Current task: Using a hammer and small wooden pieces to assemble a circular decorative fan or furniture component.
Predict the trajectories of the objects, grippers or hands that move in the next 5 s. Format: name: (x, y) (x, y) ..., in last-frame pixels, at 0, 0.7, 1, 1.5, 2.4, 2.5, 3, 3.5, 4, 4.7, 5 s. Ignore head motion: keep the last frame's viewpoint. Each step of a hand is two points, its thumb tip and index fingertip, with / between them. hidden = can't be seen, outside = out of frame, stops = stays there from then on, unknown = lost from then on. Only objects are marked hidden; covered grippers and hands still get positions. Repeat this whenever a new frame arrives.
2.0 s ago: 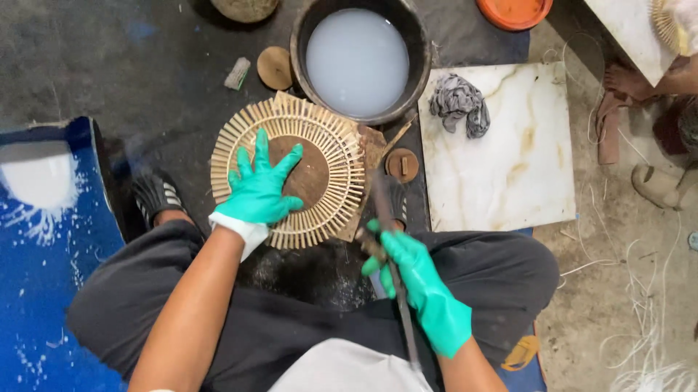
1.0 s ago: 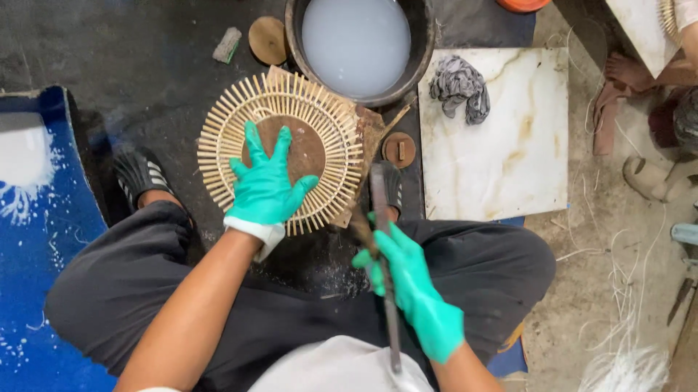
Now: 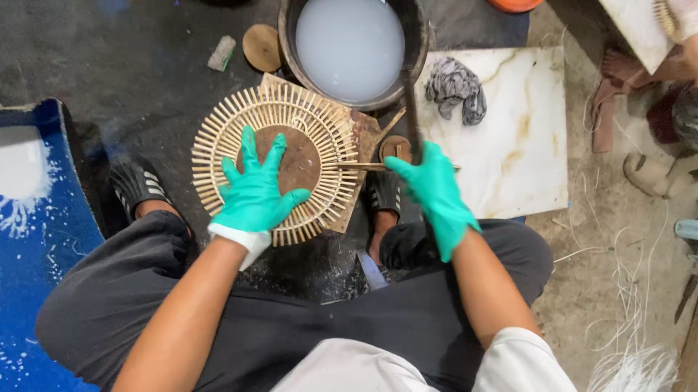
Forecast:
long flat metal file: (416, 147) (445, 164) (461, 235) (434, 245) (427, 243) (426, 249) (420, 159) (402, 165) (428, 222) (451, 192) (402, 157)
small wooden stick tool: (390, 168) (407, 167) (358, 220) (341, 229) (342, 231) (344, 236) (386, 169) (369, 169) (354, 205) (372, 188) (377, 172)
left hand: (307, 197)/(280, 137) (303, 198)/(288, 140) (303, 197)/(289, 139) (302, 200)/(294, 140) (296, 202)/(301, 144) (294, 203)/(301, 145) (306, 198)/(292, 137) (299, 201)/(295, 139) (295, 204)/(299, 143) (293, 195)/(303, 150) (304, 200)/(298, 143)
right hand: (386, 160)/(404, 152) (411, 164)/(413, 160) (380, 209)/(372, 192) (362, 214)/(351, 201) (365, 216)/(353, 205) (365, 218)/(352, 207) (391, 163)/(400, 166) (375, 169)/(385, 167) (365, 203)/(361, 192) (379, 186)/(378, 174) (379, 168)/(393, 169)

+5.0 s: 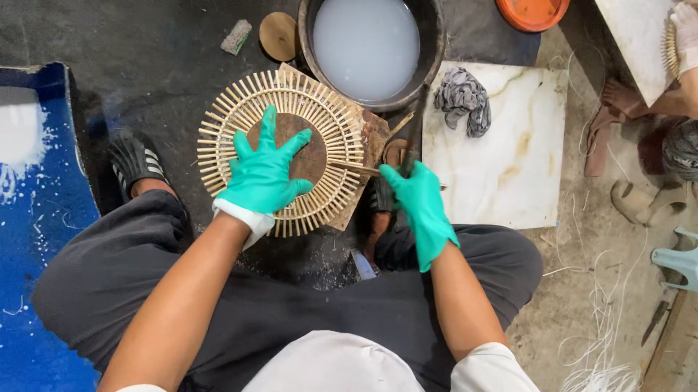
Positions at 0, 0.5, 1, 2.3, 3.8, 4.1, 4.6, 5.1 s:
long flat metal file: (408, 161) (406, 166) (409, 217) (400, 145) (371, 272) (380, 276) (416, 231) (404, 156)
small wooden stick tool: (382, 173) (379, 181) (388, 196) (381, 161) (351, 245) (362, 251) (389, 214) (383, 171)
left hand: (309, 193)/(309, 136) (306, 194)/(310, 139) (310, 186)/(305, 132) (302, 197)/(307, 143) (326, 172)/(282, 123) (327, 175)/(287, 124) (314, 189)/(302, 133) (315, 191)/(303, 131)
right hand: (385, 169)/(397, 172) (379, 175)/(386, 178) (399, 194)/(394, 184) (382, 154)/(410, 118) (370, 248)/(356, 240) (376, 241)/(366, 226) (403, 205)/(413, 186) (384, 164)/(399, 161)

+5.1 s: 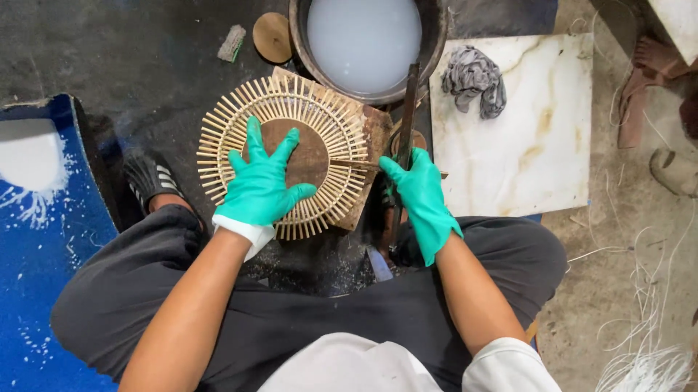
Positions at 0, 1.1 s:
long flat metal file: (404, 150) (388, 279)
small wooden stick tool: (383, 168) (360, 270)
right hand: (383, 160)/(399, 156) (375, 251)/(375, 226)

